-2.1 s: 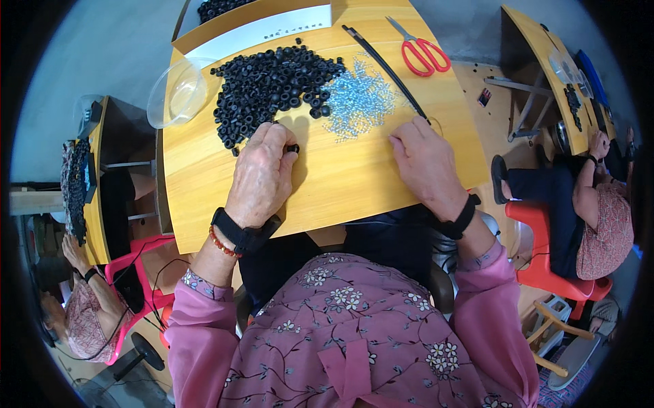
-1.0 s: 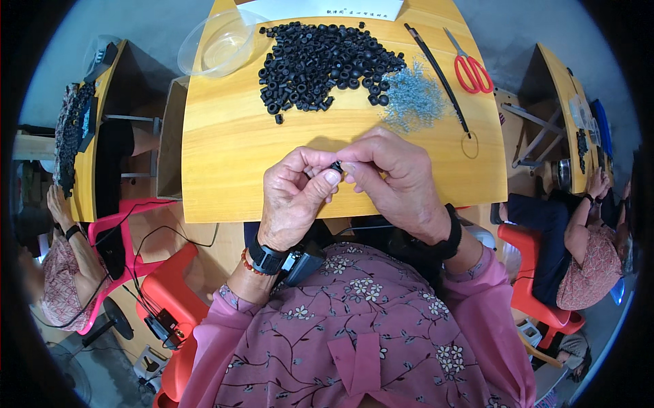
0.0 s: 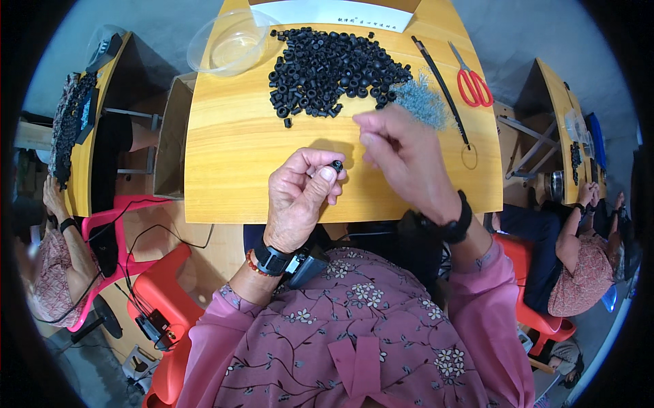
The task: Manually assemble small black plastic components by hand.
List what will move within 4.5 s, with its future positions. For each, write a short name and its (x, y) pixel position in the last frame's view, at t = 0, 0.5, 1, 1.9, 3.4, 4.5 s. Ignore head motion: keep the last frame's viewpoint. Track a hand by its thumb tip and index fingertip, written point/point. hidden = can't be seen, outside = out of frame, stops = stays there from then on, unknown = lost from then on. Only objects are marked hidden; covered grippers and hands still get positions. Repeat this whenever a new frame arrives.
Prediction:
black plastic cap: (336, 166) (342, 167) (337, 166) (338, 167) (337, 173) (339, 180)
small black plastic insert: hidden hidden (365, 145) (347, 160) (343, 174) (344, 179)
left hand: (331, 166)/(339, 157) (339, 171)/(345, 159) (330, 169)/(338, 159) (331, 172)/(336, 158) (343, 178)/(338, 163) (343, 186)/(334, 176)
right hand: (368, 140)/(362, 127) (350, 116)/(348, 108) (373, 143)/(367, 135) (355, 161)/(347, 152) (357, 171)/(349, 165) (358, 179)/(348, 173)

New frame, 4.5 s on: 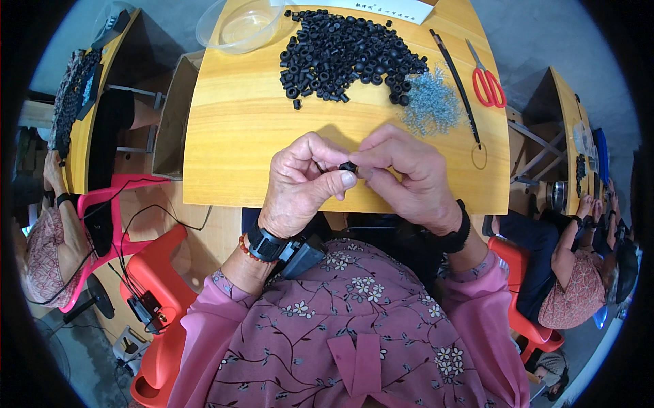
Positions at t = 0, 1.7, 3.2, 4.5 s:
left hand: (350, 174)/(342, 163) (333, 163)/(325, 162) (335, 158)/(330, 138) (333, 156)/(345, 161)
right hand: (366, 168)/(358, 161) (339, 182)/(346, 158) (344, 174)/(346, 155) (347, 174)/(351, 145)

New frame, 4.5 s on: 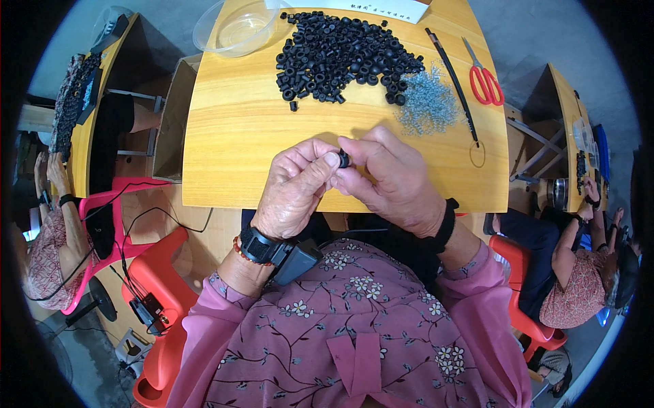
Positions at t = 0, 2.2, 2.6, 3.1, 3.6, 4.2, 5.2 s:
black plastic cap: (342, 159) (353, 171) (351, 166) (351, 148) (351, 147) (351, 146) (346, 143)
small black plastic insert: (346, 159) hidden hidden hidden hidden hidden (349, 137)
left hand: (329, 156)/(341, 161) (336, 165)/(357, 171) (337, 155)/(360, 164) (345, 152)/(356, 149) (334, 138)/(361, 148) (334, 136)/(359, 138) (327, 133)/(345, 134)
right hand: (344, 175)/(347, 146) (357, 183)/(355, 159) (359, 175)/(359, 157) (360, 160)/(364, 142) (355, 158)/(354, 139) (347, 153)/(348, 137) (354, 156)/(349, 137)

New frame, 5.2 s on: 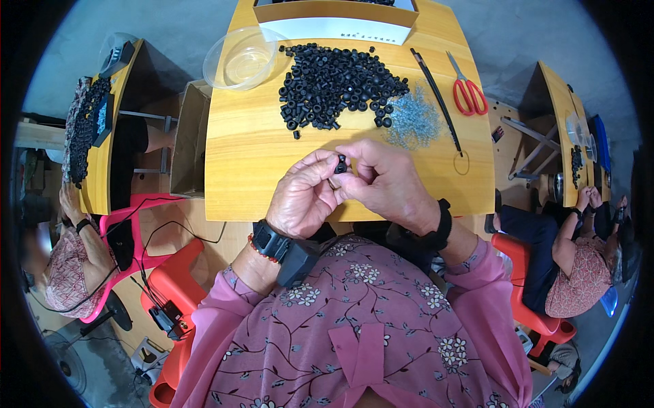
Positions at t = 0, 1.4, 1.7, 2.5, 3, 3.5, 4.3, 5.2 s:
black plastic cap: (340, 165) (312, 151) (214, 140) hidden hidden hidden hidden hidden
small black plastic insert: (342, 160) (311, 147) hidden hidden hidden hidden hidden hidden
black plastic cap: (378, 121) (378, 121) (378, 121) (378, 121) (378, 121) (377, 133) (363, 137) (346, 157)
left hand: (325, 158)/(339, 157) (301, 149)/(318, 147) (201, 148)/(209, 137) (309, 141)/(310, 127) (363, 131)/(371, 113) (365, 134)/(371, 127) (357, 144)/(354, 137) (344, 161)/(349, 151)
right hand: (347, 176)/(342, 161) (342, 176)/(347, 156) (379, 203)/(380, 193) (431, 168)/(431, 155) (433, 165)/(435, 156) (434, 167)/(440, 158) (420, 168)/(425, 163) (447, 169)/(449, 161)

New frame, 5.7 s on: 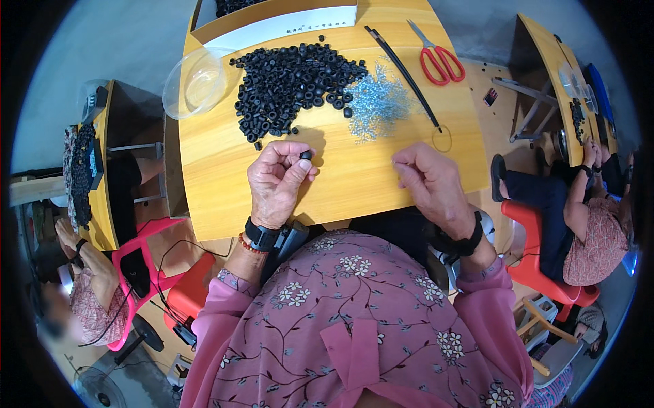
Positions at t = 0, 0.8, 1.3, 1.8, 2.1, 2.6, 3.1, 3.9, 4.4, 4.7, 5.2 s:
black plastic cap: (306, 155) (304, 169) (293, 163) (295, 166) (294, 166) (300, 166) (300, 166) (303, 167) (302, 167) stops
small black plastic insert: hidden hidden hidden hidden hidden (317, 163) (313, 159) (307, 161) (303, 163) (306, 164) hidden
small metal spring: (394, 164) (307, 169) (295, 162) (298, 163) (299, 164) (302, 165) (302, 165) hidden hidden hidden hidden
left hand: (309, 161)/(305, 149) (312, 174)/(304, 165) (297, 167)/(292, 158) (301, 169)/(297, 162) (299, 168)/(296, 161) (302, 171)/(296, 161) (303, 172)/(298, 162) (306, 172)/(301, 161) (306, 171)/(301, 162) (306, 170)/(303, 163) (306, 164)/(305, 162)
right hand: (401, 169)/(400, 163) (317, 168)/(303, 163) (314, 141)/(307, 130) (309, 139)/(314, 135) (335, 161)/(331, 153) (326, 165)/(318, 160) (320, 163)/(313, 155) (316, 163)/(312, 156) (312, 167)/(311, 162) (314, 166)/(308, 162) (315, 170)/(297, 161)

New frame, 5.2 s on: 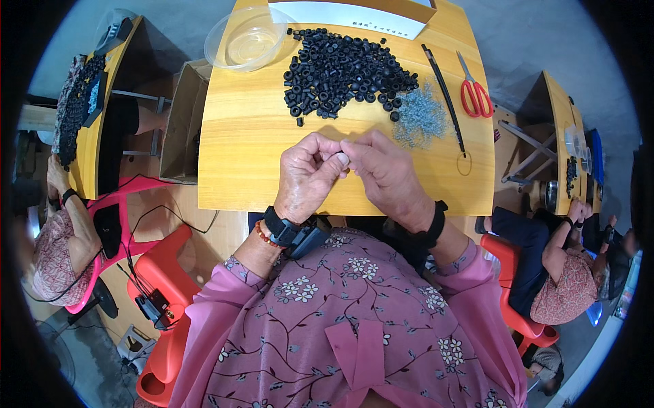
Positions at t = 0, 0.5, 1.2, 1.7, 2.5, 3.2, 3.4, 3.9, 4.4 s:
black plastic cap: (339, 154) (343, 152) (349, 149) (348, 156) (348, 152) (348, 149) (347, 149) (344, 149) (320, 140)
left hand: (344, 154)/(343, 152) (339, 152)/(341, 150) (344, 152)/(347, 153) (345, 158)/(346, 161) (340, 152)/(345, 159) (345, 151)/(349, 160) (345, 152)/(351, 163) (345, 154)/(351, 158) (316, 144)/(328, 137)
right hand: (357, 162)/(344, 148) (346, 172)/(344, 139) (349, 165)/(354, 141) (346, 174)/(350, 155) (341, 176)/(343, 147) (346, 168)/(359, 153) (347, 171)/(358, 154) (344, 169)/(353, 155) (399, 125)/(399, 119)

